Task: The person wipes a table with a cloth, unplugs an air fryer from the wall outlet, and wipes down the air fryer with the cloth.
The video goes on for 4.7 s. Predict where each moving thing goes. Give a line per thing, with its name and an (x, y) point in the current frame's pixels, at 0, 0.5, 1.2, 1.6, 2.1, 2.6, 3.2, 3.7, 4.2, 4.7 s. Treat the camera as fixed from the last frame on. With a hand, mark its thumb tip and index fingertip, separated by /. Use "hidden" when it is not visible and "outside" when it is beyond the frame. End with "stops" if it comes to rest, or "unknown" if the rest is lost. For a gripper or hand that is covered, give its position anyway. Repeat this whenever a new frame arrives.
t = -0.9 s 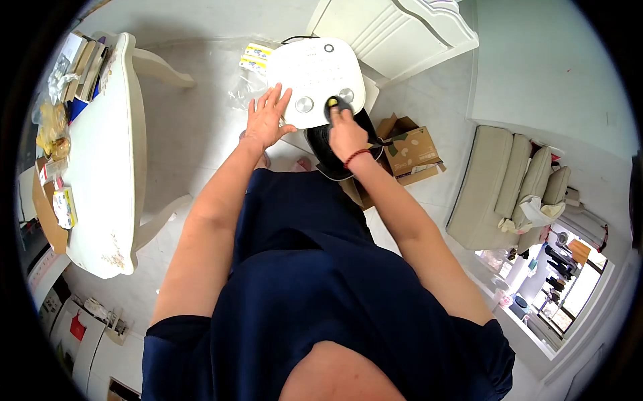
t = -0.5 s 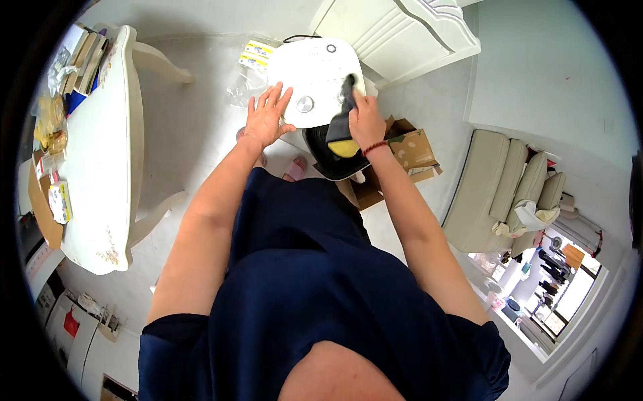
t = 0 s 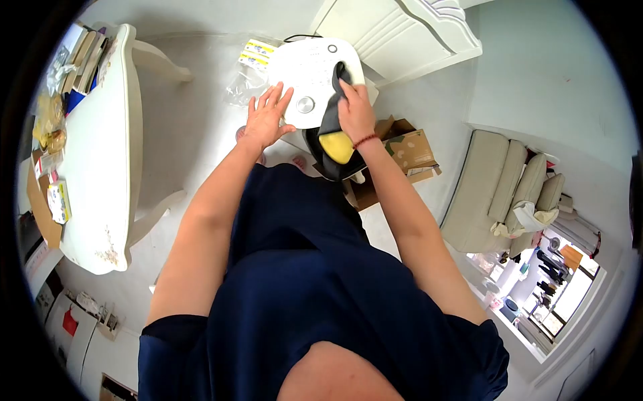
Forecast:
gray and yellow cloth: (334, 122) (325, 108) (336, 101) (334, 137) (328, 135) (319, 130) (324, 113) (322, 119) (296, 123) (301, 126)
right hand: (342, 101)/(335, 85) (325, 113)/(325, 93) (342, 72)/(344, 71) (338, 131)/(342, 114) (329, 133)/(335, 112) (324, 127)/(319, 112) (327, 93)/(317, 93) (329, 111)/(321, 105) (291, 130)/(289, 111) (301, 138)/(292, 118)

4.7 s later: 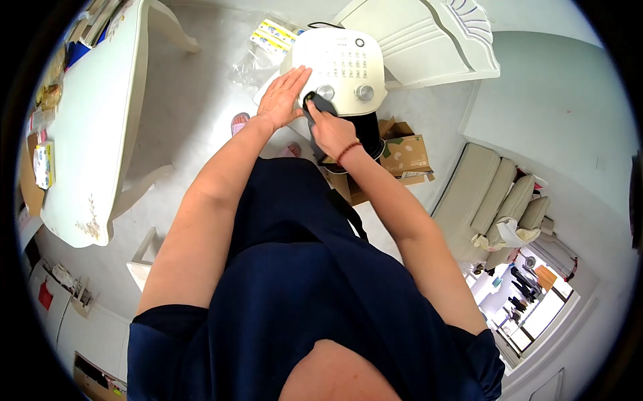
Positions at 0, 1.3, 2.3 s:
gray and yellow cloth: (320, 113) (310, 122) (325, 125)
left hand: (302, 110)/(310, 70) (291, 104)/(309, 71) (289, 101)/(310, 73)
right hand: (317, 126)/(311, 104) (312, 130)/(307, 108) (323, 137)/(325, 117)

